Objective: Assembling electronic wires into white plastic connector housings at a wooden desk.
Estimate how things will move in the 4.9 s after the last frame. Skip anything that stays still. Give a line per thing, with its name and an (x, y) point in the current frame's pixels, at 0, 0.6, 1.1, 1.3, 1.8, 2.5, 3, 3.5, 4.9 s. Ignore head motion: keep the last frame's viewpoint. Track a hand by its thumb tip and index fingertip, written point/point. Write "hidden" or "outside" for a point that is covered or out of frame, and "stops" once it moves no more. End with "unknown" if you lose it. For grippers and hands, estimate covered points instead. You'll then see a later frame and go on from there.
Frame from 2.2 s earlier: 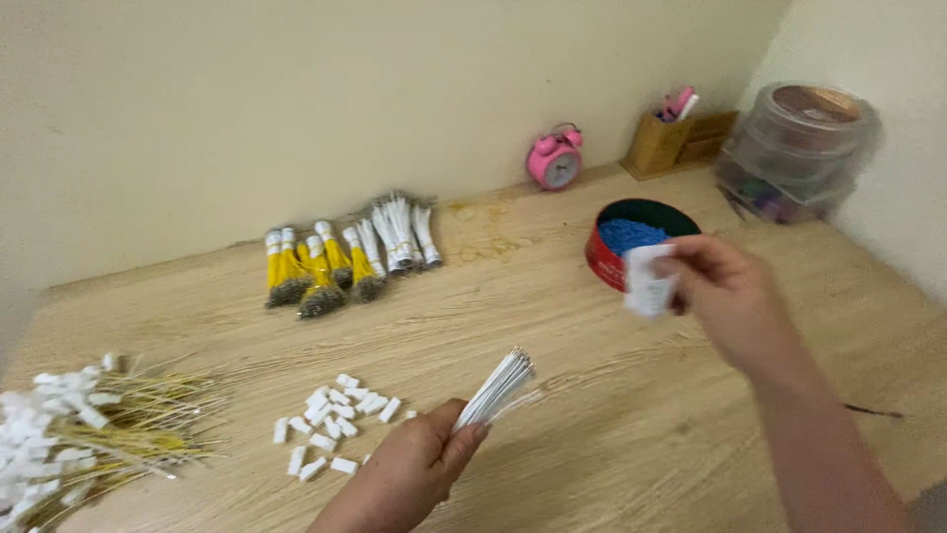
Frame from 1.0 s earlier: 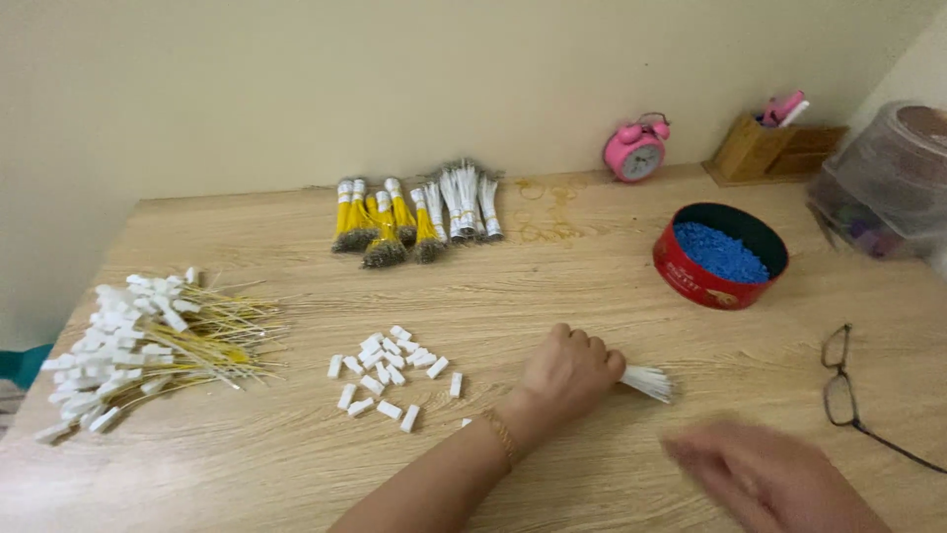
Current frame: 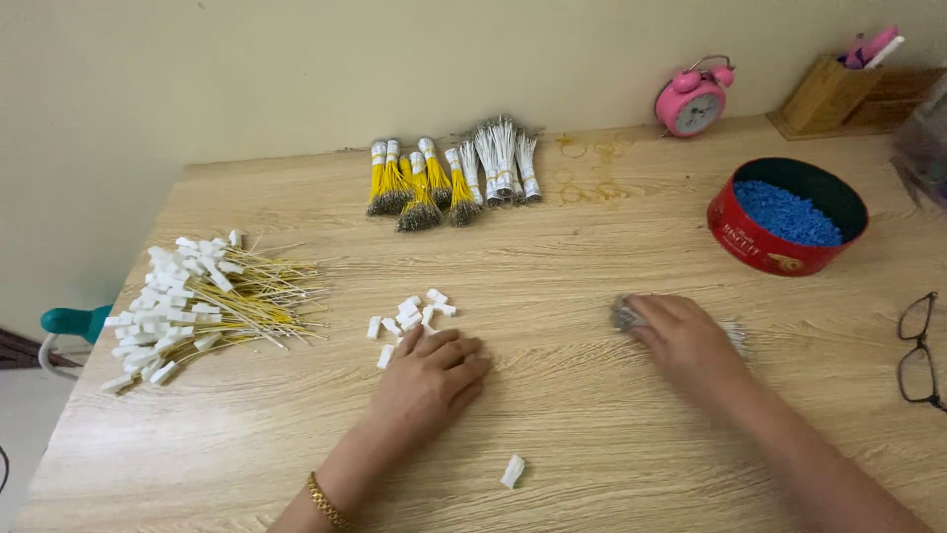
large bundle of white wires: (678, 326) (707, 319) stops
small bunch of white wires: hidden hidden hidden hidden (568, 307) (534, 283) (548, 278) (537, 290) (493, 293)
white plastic connector housing: (512, 471) (508, 443) (504, 419) (503, 409) (495, 316) (497, 311) (479, 287) (482, 290) (462, 292)
left hand: (481, 394)/(485, 368) (522, 518)/(517, 470) (511, 466)/(523, 444) (510, 433)/(512, 412) (487, 318)/(491, 303) (485, 295)/(494, 296) (460, 281)/(471, 273) (460, 283)/(470, 276) (449, 284)/(453, 284)
right hand: (631, 335)/(628, 296) (700, 293)/(702, 286) (640, 332)/(639, 295) (658, 306)/(663, 280) (552, 316)/(557, 310) (507, 299)/(512, 293) (521, 286)/(521, 286) (515, 297)/(522, 301) (489, 300)/(494, 291)

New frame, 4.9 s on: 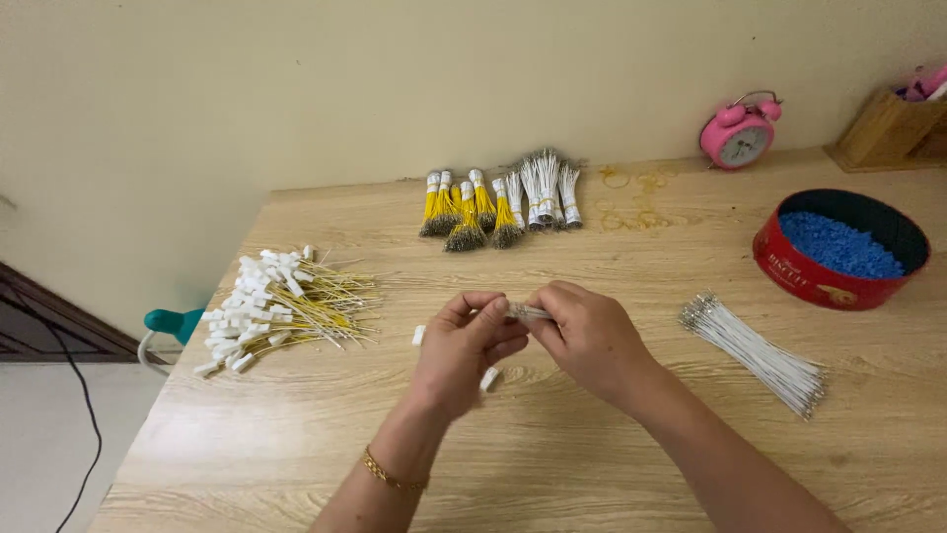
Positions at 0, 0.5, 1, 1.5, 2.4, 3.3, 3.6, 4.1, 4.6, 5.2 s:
small bunch of white wires: (534, 312) (556, 280) (542, 281) (543, 288) (562, 285) (559, 284) (548, 291) (547, 283) (556, 272) (555, 275)
white plastic connector housing: (505, 309) (528, 295) stops
white plastic connector housing: hidden hidden (484, 282) (496, 285) (520, 292) (521, 282) (524, 286) (520, 301) stops
white plastic connector housing: hidden hidden hidden hidden hidden hidden hidden (472, 308) (473, 298) (502, 268)
left hand: (493, 301)/(496, 302) (487, 331)/(482, 308) (482, 290)/(484, 283) (517, 285)/(525, 283) (516, 284)/(524, 290) (509, 285)/(509, 277) (513, 287)/(512, 281) (467, 302)/(456, 285) (481, 307)/(467, 291) (492, 268)/(499, 250)
right hand: (530, 319)/(536, 311) (552, 288)/(559, 301) (523, 293)/(530, 299) (531, 294)/(532, 302) (544, 294)/(546, 293) (546, 297)/(556, 295) (539, 300)/(546, 296) (544, 293)/(553, 297) (544, 278)/(538, 271) (535, 281)/(531, 283)

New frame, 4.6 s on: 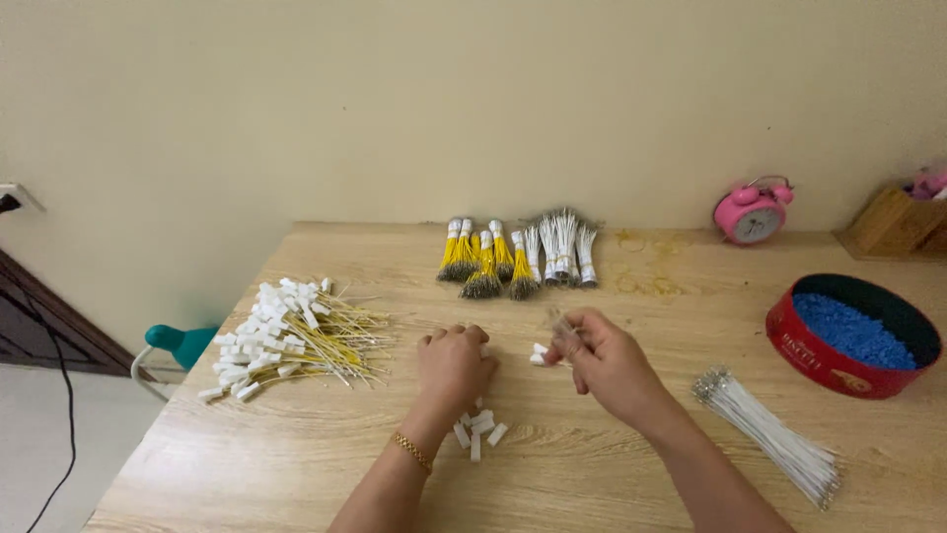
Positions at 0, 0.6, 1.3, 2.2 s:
white plastic connector housing: (485, 351) (518, 324) (530, 334) (543, 346)
left hand: (492, 360)/(479, 342) (508, 323)/(515, 306) (516, 330)/(523, 320) (525, 412)/(504, 368)
right hand: (559, 338)/(553, 330) (550, 341)/(546, 342) (554, 345)/(558, 342) (552, 348)/(555, 352)

